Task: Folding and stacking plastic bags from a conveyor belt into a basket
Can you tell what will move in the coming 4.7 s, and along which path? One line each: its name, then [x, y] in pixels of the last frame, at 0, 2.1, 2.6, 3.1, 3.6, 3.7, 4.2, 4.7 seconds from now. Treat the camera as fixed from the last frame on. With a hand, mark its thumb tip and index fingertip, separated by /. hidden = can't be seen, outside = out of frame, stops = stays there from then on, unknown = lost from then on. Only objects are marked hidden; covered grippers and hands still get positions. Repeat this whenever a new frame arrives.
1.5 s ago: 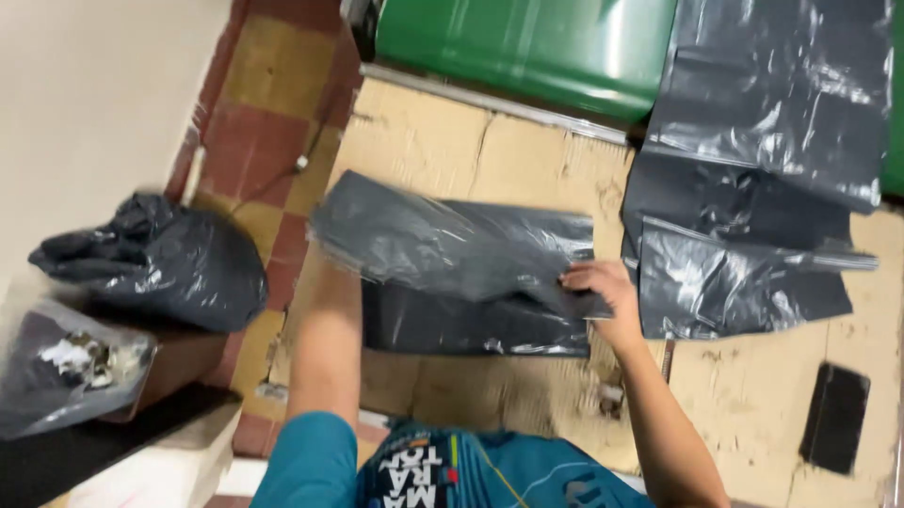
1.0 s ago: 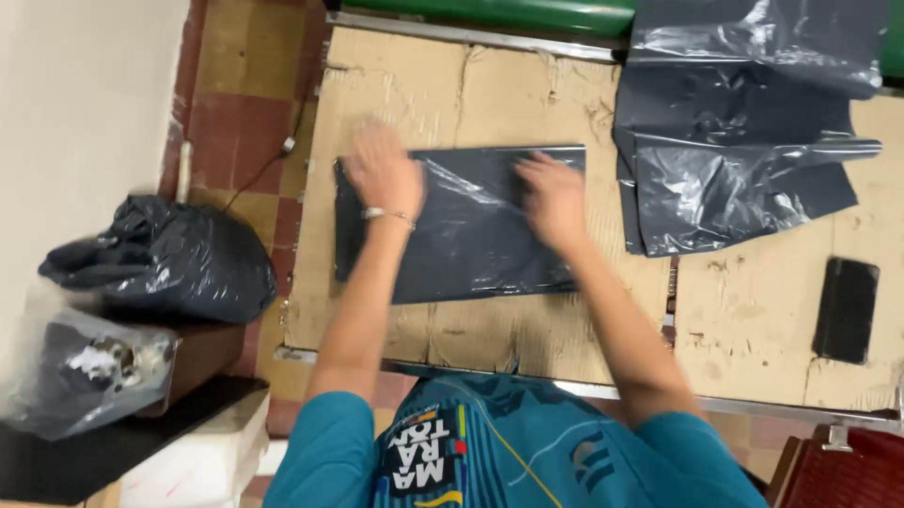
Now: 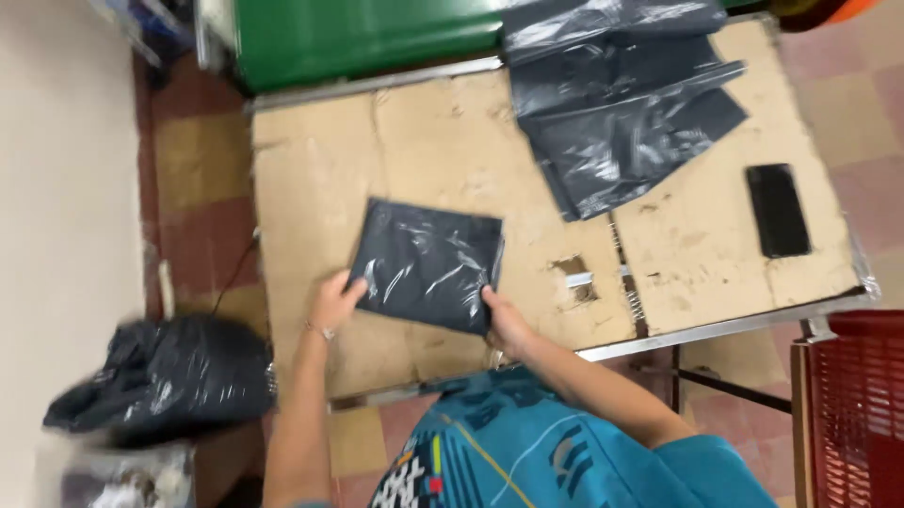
black plastic bag: [428, 265] [403, 265] stops
black plastic bag: [621, 99] [611, 100] [681, 268] [643, 147] [590, 167] [596, 159] [600, 154] [603, 202]
left hand: [363, 282]/[359, 277] [515, 200]/[495, 185] [516, 388]/[544, 344] [536, 84]/[521, 88] [486, 158]/[474, 159] [495, 154]/[480, 148] [621, 156]/[611, 143] [470, 151]/[493, 159]
right hand: [474, 284]/[468, 290] [717, 167]/[717, 153] outside/[880, 330] [755, 74]/[770, 62] [669, 75]/[679, 70] [666, 70]/[684, 63] [651, 49]/[658, 35] [716, 219]/[711, 215]

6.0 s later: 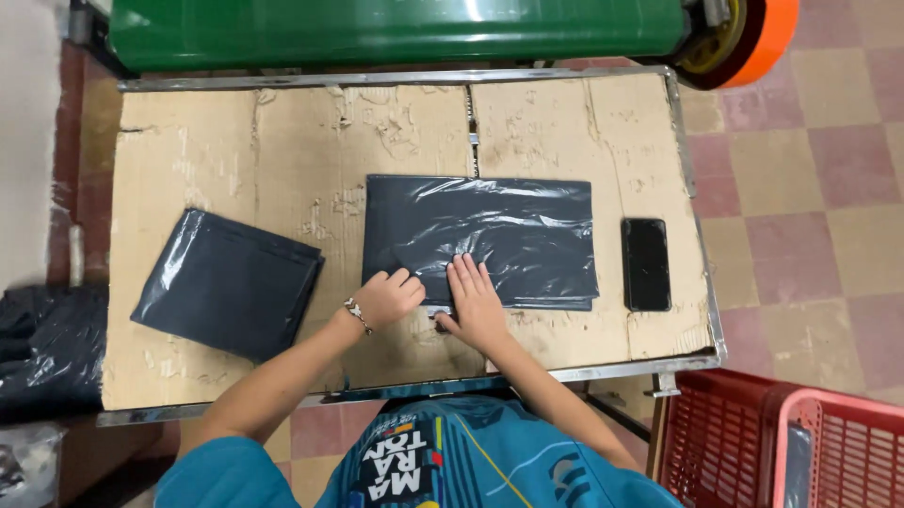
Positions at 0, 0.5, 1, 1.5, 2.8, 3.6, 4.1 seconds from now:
black plastic bag: [480, 241] [475, 255] [489, 284] [516, 262] [223, 278] [220, 286] [225, 344]
left hand: [422, 298]/[417, 295] [426, 350]/[419, 334] [469, 305]/[462, 308] [463, 235]/[445, 235] [138, 267]/[129, 264] [194, 265]/[140, 245] [218, 319]/[216, 305]
right hand: [436, 320]/[447, 265] [440, 335]/[441, 294] [465, 363]/[456, 335] [550, 303]/[534, 314] [277, 285]/[291, 272] [222, 371]/[194, 329] [260, 337]/[281, 267]

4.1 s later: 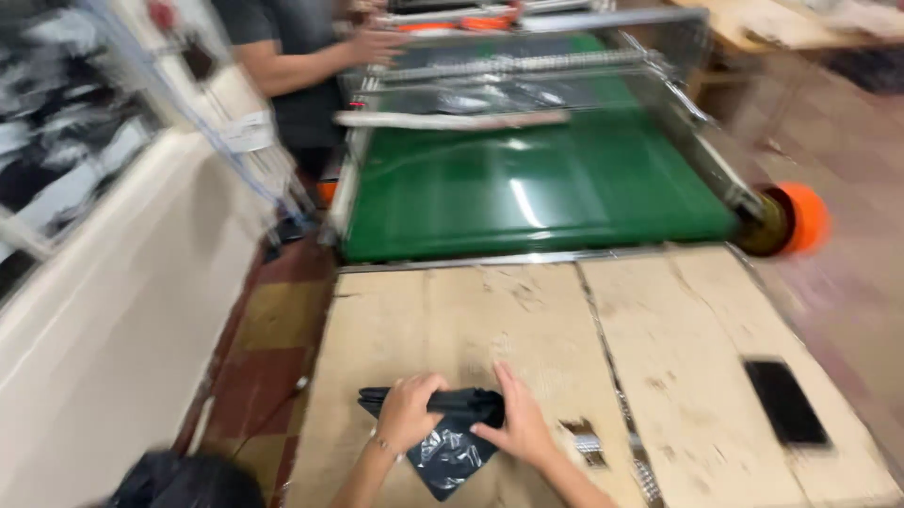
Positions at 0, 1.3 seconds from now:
black plastic bag: [445, 435] outside
left hand: [441, 412]/[445, 397] outside
right hand: [472, 431]/[492, 370] outside

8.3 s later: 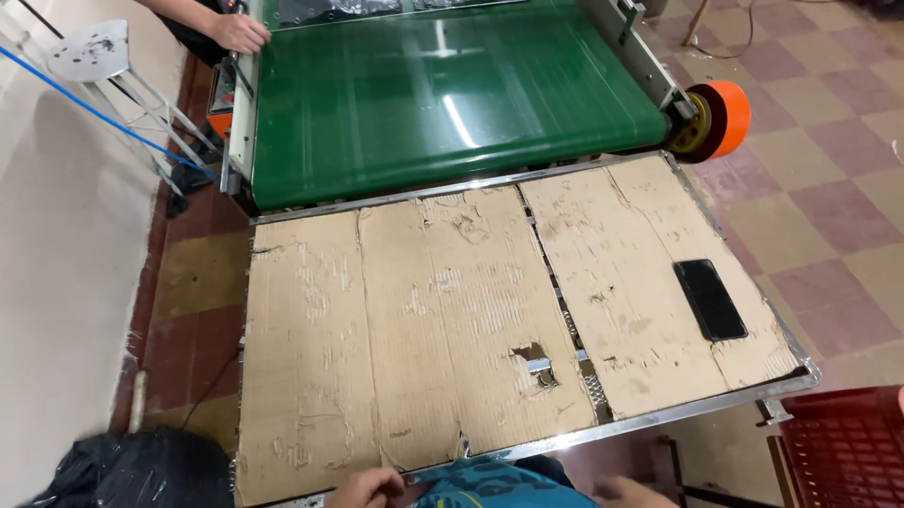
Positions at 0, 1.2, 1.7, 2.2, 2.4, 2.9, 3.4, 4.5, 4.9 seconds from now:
black plastic bag: [339, 10] [339, 10] [339, 10] [361, 158] [352, 235] [365, 312] [373, 284] [396, 292] [388, 326]
left hand: [377, 495]/[401, 492] [393, 223]/[395, 229] [365, 186]/[368, 192] [346, 296]/[352, 302] [349, 398]/[346, 408] [329, 306]/[317, 289] [307, 383]/[294, 391] [382, 295]/[392, 288] [300, 322]/[326, 317]
right hand: [580, 498]/[589, 490] [561, 190]/[543, 195] [542, 152]/[523, 174] [573, 309]/[562, 318] [499, 357]/[509, 297] [500, 350]/[495, 324] [466, 325]/[484, 318] [439, 227]/[440, 215] [481, 350]/[478, 348]

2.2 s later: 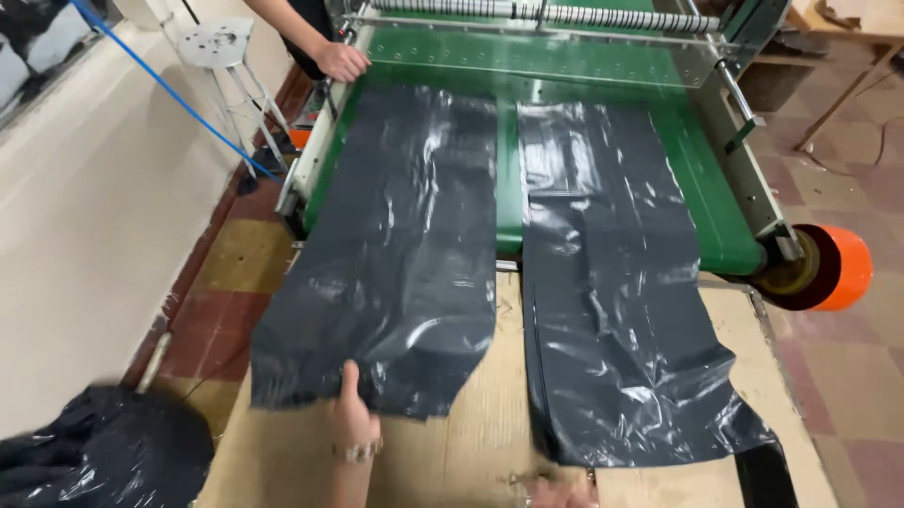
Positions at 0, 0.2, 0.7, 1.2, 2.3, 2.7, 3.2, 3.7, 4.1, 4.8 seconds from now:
black plastic bag: [395, 251] [349, 363] [356, 417] [380, 368] [403, 377] [382, 427] [386, 448] [384, 448] [370, 500] [347, 465]
left hand: [348, 364]/[355, 366] [313, 490]/[310, 493] [312, 405]/[308, 378] [284, 438]/[271, 440] [390, 360]/[404, 354] [300, 367]/[329, 366] [385, 398]/[369, 364] outside/[313, 474] outside [310, 432]/[296, 410]
right hand: [592, 440]/[577, 444] [491, 479]/[521, 418] [496, 468]/[499, 435] [467, 425]/[490, 416] [472, 300]/[476, 288] [473, 467]/[470, 465] [392, 432]/[402, 389] [453, 434]/[469, 394] outside [599, 457]/[600, 452]

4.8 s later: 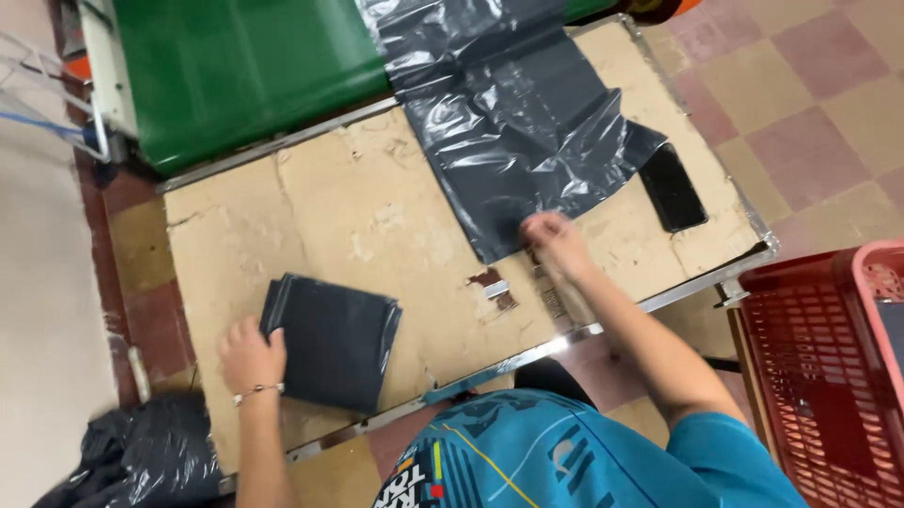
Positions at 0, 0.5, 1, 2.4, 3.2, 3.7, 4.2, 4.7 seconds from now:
black plastic bag: [508, 120] [515, 77] [538, 71] [484, 182] [487, 166] [488, 165] [501, 210] [499, 210]
left hand: [279, 333]/[255, 323] [538, 263]/[530, 212] [554, 252]/[522, 207] [406, 206]/[394, 211] [492, 179]/[473, 158] [455, 173]/[466, 169] [418, 184]/[408, 191] [500, 216]/[482, 190]
right hand: [526, 224]/[526, 220] [597, 105]/[621, 86] [610, 109]/[598, 82] [528, 90]/[535, 90] [516, 88]/[536, 74] [520, 74]/[515, 52] [596, 203]/[584, 202] [471, 215]/[465, 185]

